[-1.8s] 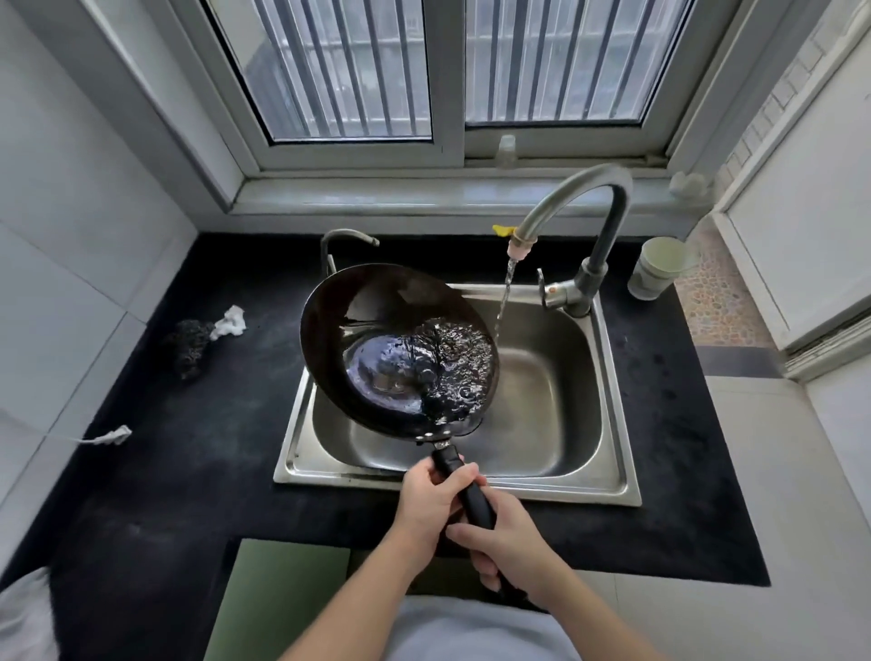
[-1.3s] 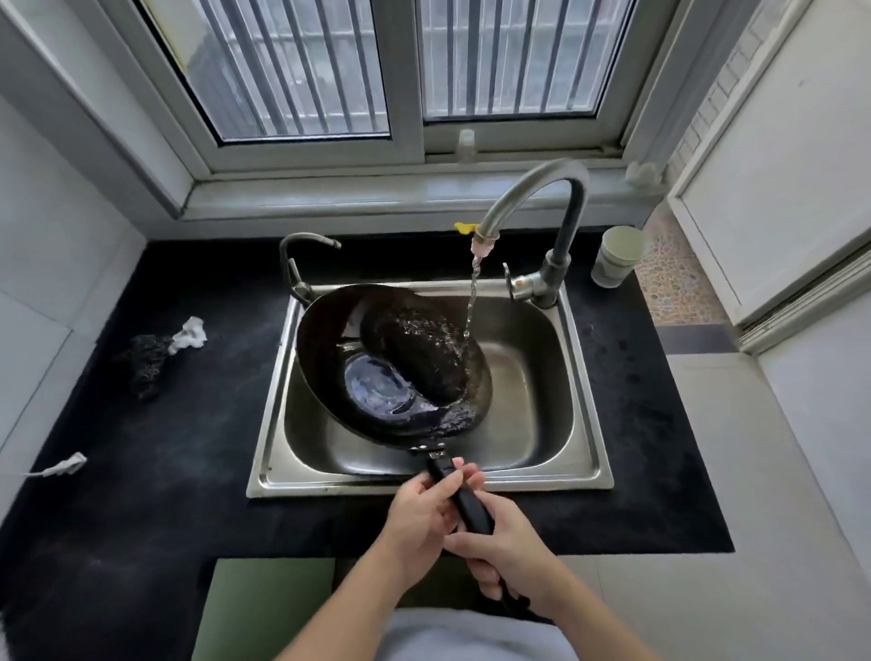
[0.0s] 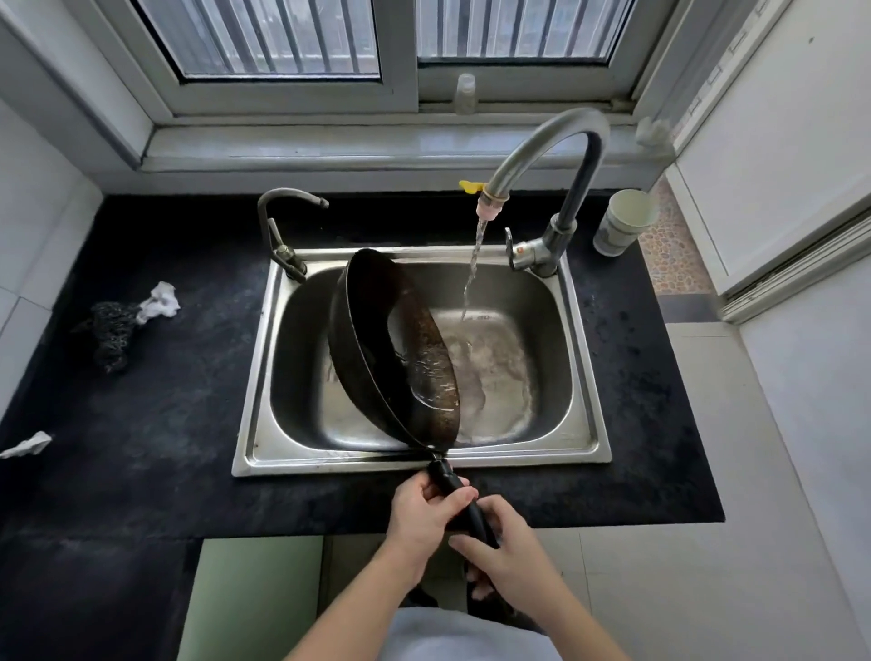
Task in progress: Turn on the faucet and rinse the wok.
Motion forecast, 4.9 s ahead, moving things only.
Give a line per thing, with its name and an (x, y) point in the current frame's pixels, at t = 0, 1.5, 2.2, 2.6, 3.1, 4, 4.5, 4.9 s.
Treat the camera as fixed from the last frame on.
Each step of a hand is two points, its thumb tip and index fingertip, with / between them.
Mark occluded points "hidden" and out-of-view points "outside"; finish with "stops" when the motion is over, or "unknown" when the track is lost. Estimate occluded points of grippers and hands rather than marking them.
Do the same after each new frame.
black wok with long handle: (395, 354) (411, 354) (426, 350) (435, 331) (445, 301) (450, 271) (469, 269) (459, 268)
left hand: (470, 496)/(462, 484) (475, 469)/(471, 456) (489, 469)/(491, 456) (507, 458)/(508, 444) (519, 427)/(518, 414) (528, 380)/(524, 371) (542, 386)/(540, 375) (532, 387)/(528, 377)
right hand: (452, 541)/(464, 524) (445, 511)/(447, 488) (479, 498)/(478, 474) (498, 481)/(503, 433) (511, 454)/(512, 418) (520, 410)/(516, 383) (534, 414)/(528, 390) (524, 415)/(518, 391)

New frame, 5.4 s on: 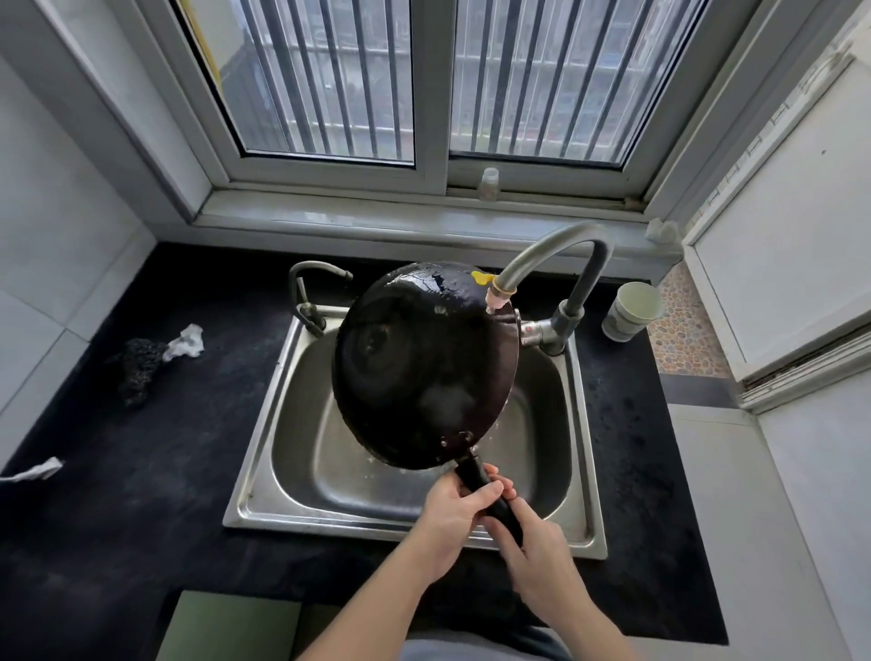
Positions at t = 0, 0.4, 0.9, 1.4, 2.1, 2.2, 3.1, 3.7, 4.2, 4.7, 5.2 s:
black wok with long handle: (425, 365) (414, 402) (406, 441) (462, 434) (513, 417) (516, 415) (507, 408) (507, 402) (472, 399) (415, 416) (396, 417)
left hand: (496, 492)/(496, 480) (482, 535)/(485, 523) (473, 576)/(482, 557) (517, 575)/(516, 573) (556, 558)/(551, 560) (559, 556)/(553, 556) (558, 542)/(562, 548) (552, 535)/(556, 543) (533, 533)/(534, 529) (486, 559)/(488, 548) (465, 562)/(456, 553)
right hand: (487, 523)/(482, 487) (469, 571)/(473, 517) (458, 607)/(454, 631) (474, 620)/(482, 631) (520, 595)/(522, 604) (522, 592)/(521, 599) (517, 579)/(521, 586) (515, 579)/(518, 588) (495, 600)/(497, 596) (445, 610)/(454, 615) (422, 599)/(427, 616)

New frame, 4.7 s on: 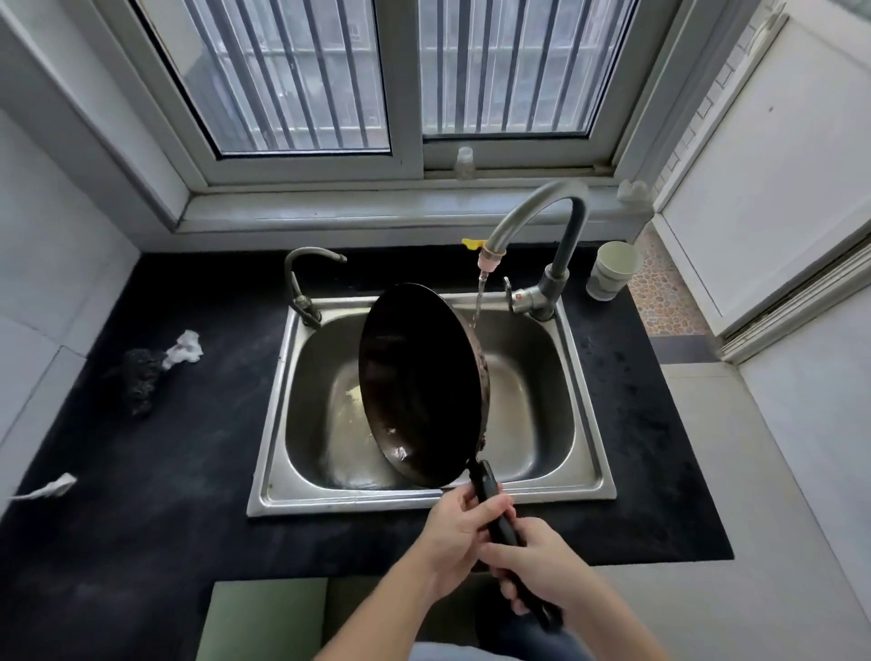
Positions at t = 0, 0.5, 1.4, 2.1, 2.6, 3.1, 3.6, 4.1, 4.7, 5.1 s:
black wok with long handle: (423, 384) (404, 389) (436, 389) (438, 385) (439, 385) (435, 387) (431, 390) (436, 393) (433, 382) (410, 400)
left hand: (507, 504)/(507, 497) (487, 513)/(477, 508) (483, 528)/(485, 533) (484, 525)/(485, 529) (483, 525)/(482, 530) (485, 526)/(485, 527) (487, 529)/(489, 534) (491, 539)/(494, 530) (487, 522)/(494, 512) (480, 541)/(480, 529)
right hand: (475, 554)/(483, 558) (452, 549)/(458, 565) (453, 566)/(451, 575) (495, 291)/(516, 299) (516, 269)/(536, 285) (524, 431)/(535, 431) (454, 578)/(449, 566) (458, 552)/(452, 568) (467, 549)/(463, 579) (461, 568)/(456, 595)

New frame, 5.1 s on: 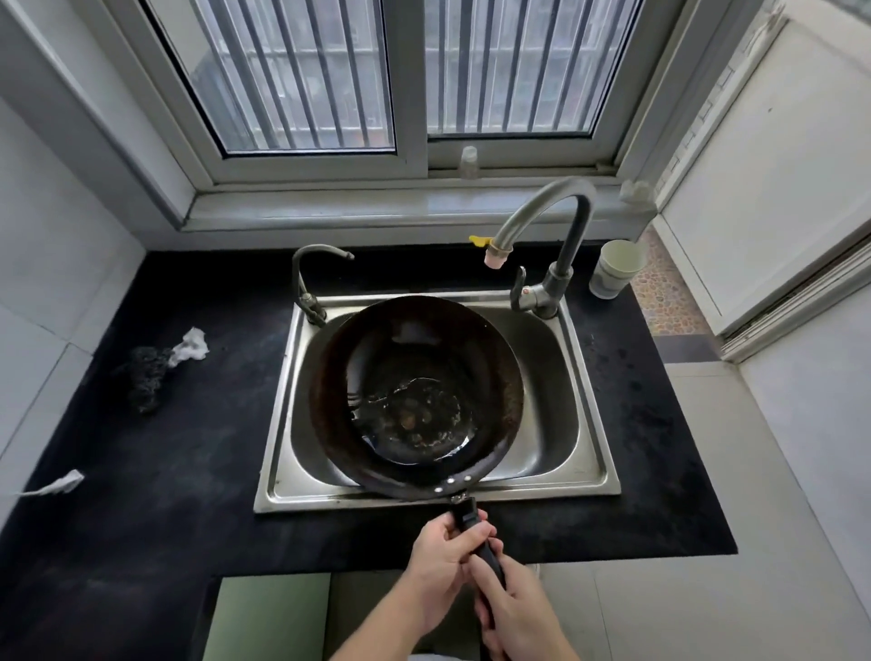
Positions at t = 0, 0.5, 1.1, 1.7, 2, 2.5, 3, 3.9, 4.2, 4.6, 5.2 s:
black wok with long handle: (416, 397) (419, 372) (417, 381) (399, 366) (406, 381) (419, 368) (414, 378) (417, 383) (416, 381) (431, 378) (421, 379)
left hand: (487, 535)/(487, 524) (493, 502)/(491, 496) (487, 522)/(484, 512) (491, 512)/(483, 501) (489, 523)/(481, 513) (496, 513)/(492, 498) (493, 523)/(487, 512) (480, 518)/(474, 514) stops
right hand: (469, 562)/(464, 588) (474, 529)/(470, 536) (459, 589)/(456, 579) (472, 558)/(480, 523) (472, 555)/(478, 530) (474, 571)/(481, 579) (487, 554)/(489, 585) (468, 556)/(465, 582) (466, 554)/(461, 581) (470, 550)/(465, 579) (472, 551)/(468, 580)

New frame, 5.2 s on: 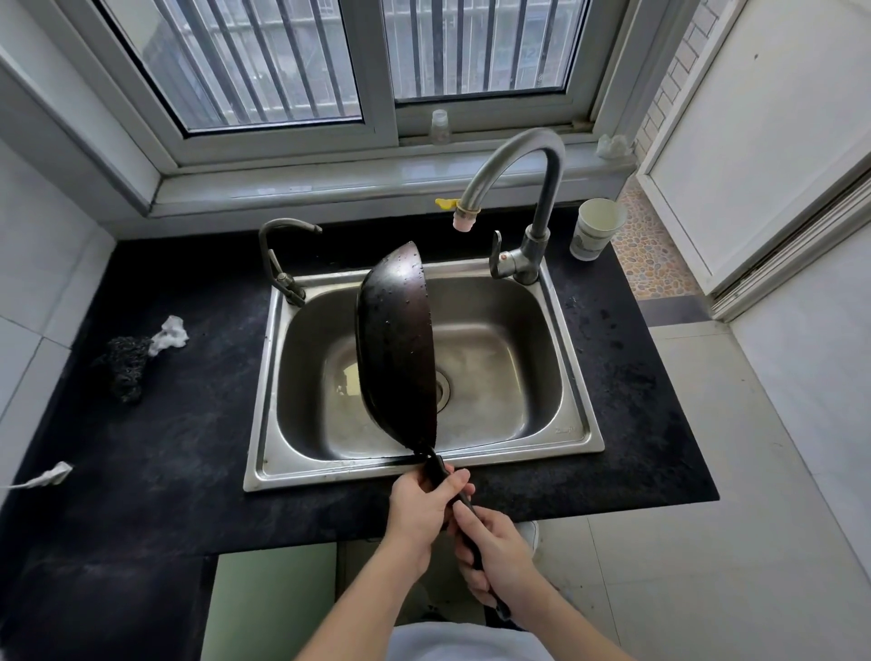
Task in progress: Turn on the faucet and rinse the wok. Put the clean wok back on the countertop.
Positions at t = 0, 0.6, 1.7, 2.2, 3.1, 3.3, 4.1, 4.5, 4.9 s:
black wok with long handle: (397, 349) (387, 367) (414, 372) (391, 352) outside outside hidden hidden hidden
left hand: (462, 476)/(457, 476) (453, 478)/(463, 479) (461, 496)/(470, 490) (485, 474)/(489, 466) outside outside unknown
right hand: (454, 511)/(453, 539) (441, 525)/(447, 529) (429, 538)/(433, 566) (466, 540)/(487, 562) outside outside unknown

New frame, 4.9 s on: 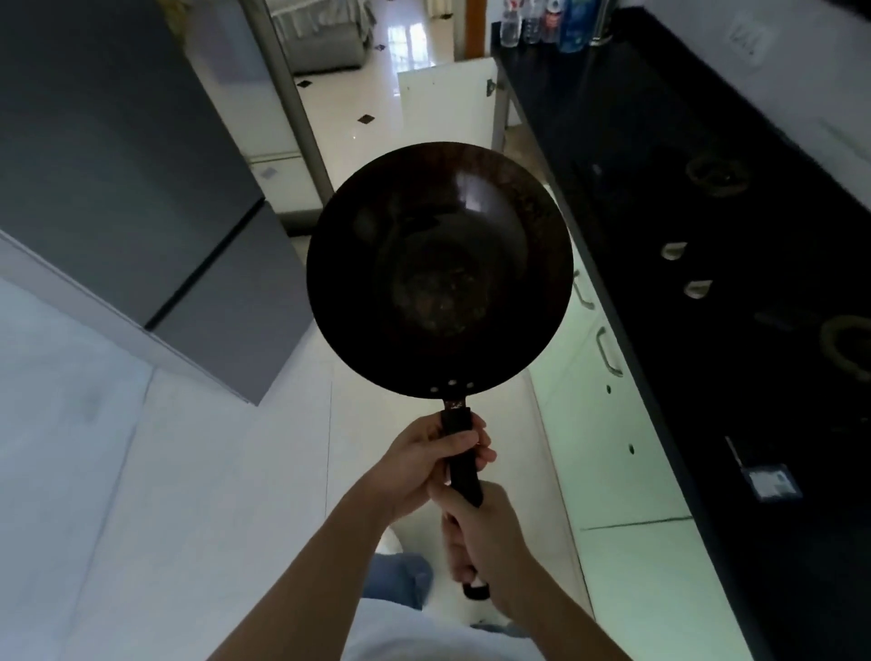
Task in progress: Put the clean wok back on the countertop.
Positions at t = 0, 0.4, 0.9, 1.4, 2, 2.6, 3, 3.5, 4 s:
black wok with long handle: (440, 270) (345, 177) (301, 117) (318, 65) (373, 41) (449, 29) (491, 34) (564, 27) (598, 29)
left hand: (478, 442)/(485, 431) (383, 307)/(392, 302) (328, 216)/(335, 214) (341, 143)/(347, 145) (381, 106)/(385, 109) (414, 80)/(418, 88) (438, 82)/(440, 84) (506, 74)/(507, 81) (540, 71)/(540, 78)
right hand: (432, 492)/(450, 527) (347, 340)/(355, 356) (298, 248)/(301, 247) (316, 163)/(320, 156) (356, 119)/(356, 110) (385, 89)/(380, 74) (410, 81)/(404, 72) (478, 76)/(470, 61) (516, 65)/(508, 59)

